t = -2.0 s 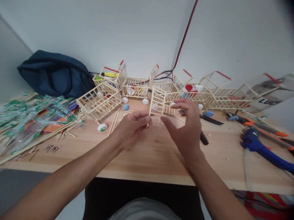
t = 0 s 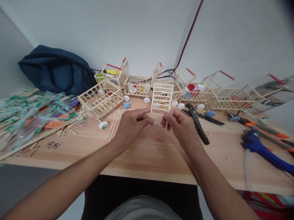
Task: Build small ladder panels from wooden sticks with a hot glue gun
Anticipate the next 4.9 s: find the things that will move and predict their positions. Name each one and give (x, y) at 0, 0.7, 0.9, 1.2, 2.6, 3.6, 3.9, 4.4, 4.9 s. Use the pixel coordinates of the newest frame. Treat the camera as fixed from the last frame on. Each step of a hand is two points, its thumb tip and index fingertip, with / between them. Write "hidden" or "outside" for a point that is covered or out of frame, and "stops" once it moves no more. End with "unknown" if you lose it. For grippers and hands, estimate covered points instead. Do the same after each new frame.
wooden stick ladder panel: (162, 99) (163, 100) (164, 100) (164, 99) (162, 98) (162, 96) (164, 96) (169, 95) (169, 96)
left hand: (154, 120)/(154, 109) (154, 121)/(157, 112) (155, 121)/(157, 113) (160, 119)/(157, 107) (161, 111)/(160, 119) (161, 112)/(160, 117) (166, 116)/(164, 117) (161, 112)/(160, 121) (161, 113)/(161, 121)
right hand: (164, 113)/(166, 122) (164, 114)/(166, 122) (164, 114)/(166, 123) (166, 111)/(168, 121) (167, 110)/(165, 122) (163, 114)/(165, 119) (166, 113)/(167, 117) (168, 111)/(170, 117) (169, 112)/(171, 117)

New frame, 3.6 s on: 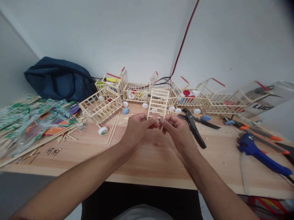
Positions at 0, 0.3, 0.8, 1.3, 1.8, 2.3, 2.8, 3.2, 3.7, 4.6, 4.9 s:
wooden stick ladder panel: (158, 103) (161, 102) (165, 101) (165, 102) (165, 102) (164, 101) (165, 101) (165, 101) (164, 101) (166, 100) (167, 100)
left hand: (158, 117)/(157, 123) (162, 122)/(161, 123) (158, 118)/(157, 126) (158, 119)/(158, 126) (159, 119)/(160, 125) (159, 118)/(160, 123) (159, 119)/(160, 123) (161, 120)/(160, 121) (159, 119)/(157, 122) (148, 113)/(154, 115) (151, 113)/(150, 119)
right hand: (160, 119)/(162, 124) (162, 118)/(164, 123) (165, 116)/(167, 122) (165, 117)/(168, 122) (165, 116)/(168, 122) (165, 116)/(168, 122) (165, 117)/(167, 121) (165, 116)/(168, 122) (164, 116)/(167, 122) (167, 116)/(170, 120) (167, 116)/(170, 120)

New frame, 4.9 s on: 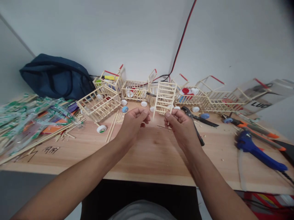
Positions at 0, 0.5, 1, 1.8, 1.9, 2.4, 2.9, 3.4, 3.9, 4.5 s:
left hand: (150, 111)/(148, 117) (148, 112)/(145, 121) (150, 111)/(149, 119) (148, 111)/(145, 115) (146, 109)/(143, 114) (137, 97)/(132, 111) (152, 111)/(151, 111) (157, 115)/(157, 121) stops

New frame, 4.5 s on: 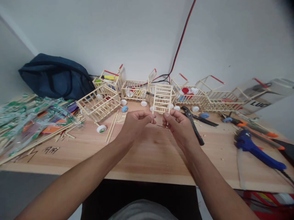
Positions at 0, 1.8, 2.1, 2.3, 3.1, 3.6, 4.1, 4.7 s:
wooden stick ladder panel: (163, 99) (159, 100) (159, 100) (160, 99) (156, 97) stops
blue hot glue gun: (249, 144) hidden (249, 146) (241, 142) (198, 121) (193, 121) stops
left hand: (156, 115)/(156, 120) (155, 114)/(154, 118) (155, 114)/(154, 119) (154, 114)/(154, 120) (153, 111)/(151, 117) (152, 112)/(151, 116) stops

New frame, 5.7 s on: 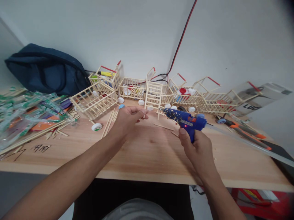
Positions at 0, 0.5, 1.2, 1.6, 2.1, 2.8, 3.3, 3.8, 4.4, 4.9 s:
blue hot glue gun: (187, 121) (189, 120) (189, 120) (190, 119) (188, 121) (192, 119) (191, 119) (191, 119) (215, 112) (240, 120)
right hand: (180, 129)/(182, 139) (182, 128)/(185, 140) (182, 128)/(186, 141) (182, 128)/(188, 141) (182, 131)/(189, 144) (182, 127)/(189, 141) (182, 127)/(190, 140) (183, 126)/(193, 140) (207, 119)/(196, 122) (226, 132)/(230, 120)

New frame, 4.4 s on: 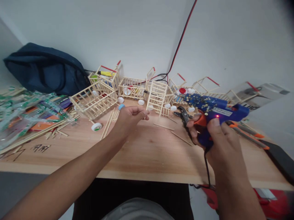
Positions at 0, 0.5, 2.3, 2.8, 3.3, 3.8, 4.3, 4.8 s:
wooden stick ladder panel: (157, 96) (156, 97) (156, 96) (156, 96) (159, 96) (151, 86) (152, 88) (153, 88)
blue hot glue gun: (215, 111) (239, 120) (235, 143) stops
black smartphone: (281, 161) (281, 161) hidden hidden outside stops
left hand: (151, 112)/(149, 117) (150, 111)/(149, 115) (150, 110)/(148, 114) (150, 110)/(148, 114) (152, 111)/(150, 114) (147, 105)/(144, 105) (148, 105)/(144, 107) (150, 106)/(145, 108)
right hand: (207, 119)/(196, 121) (225, 131)/(229, 120) unknown

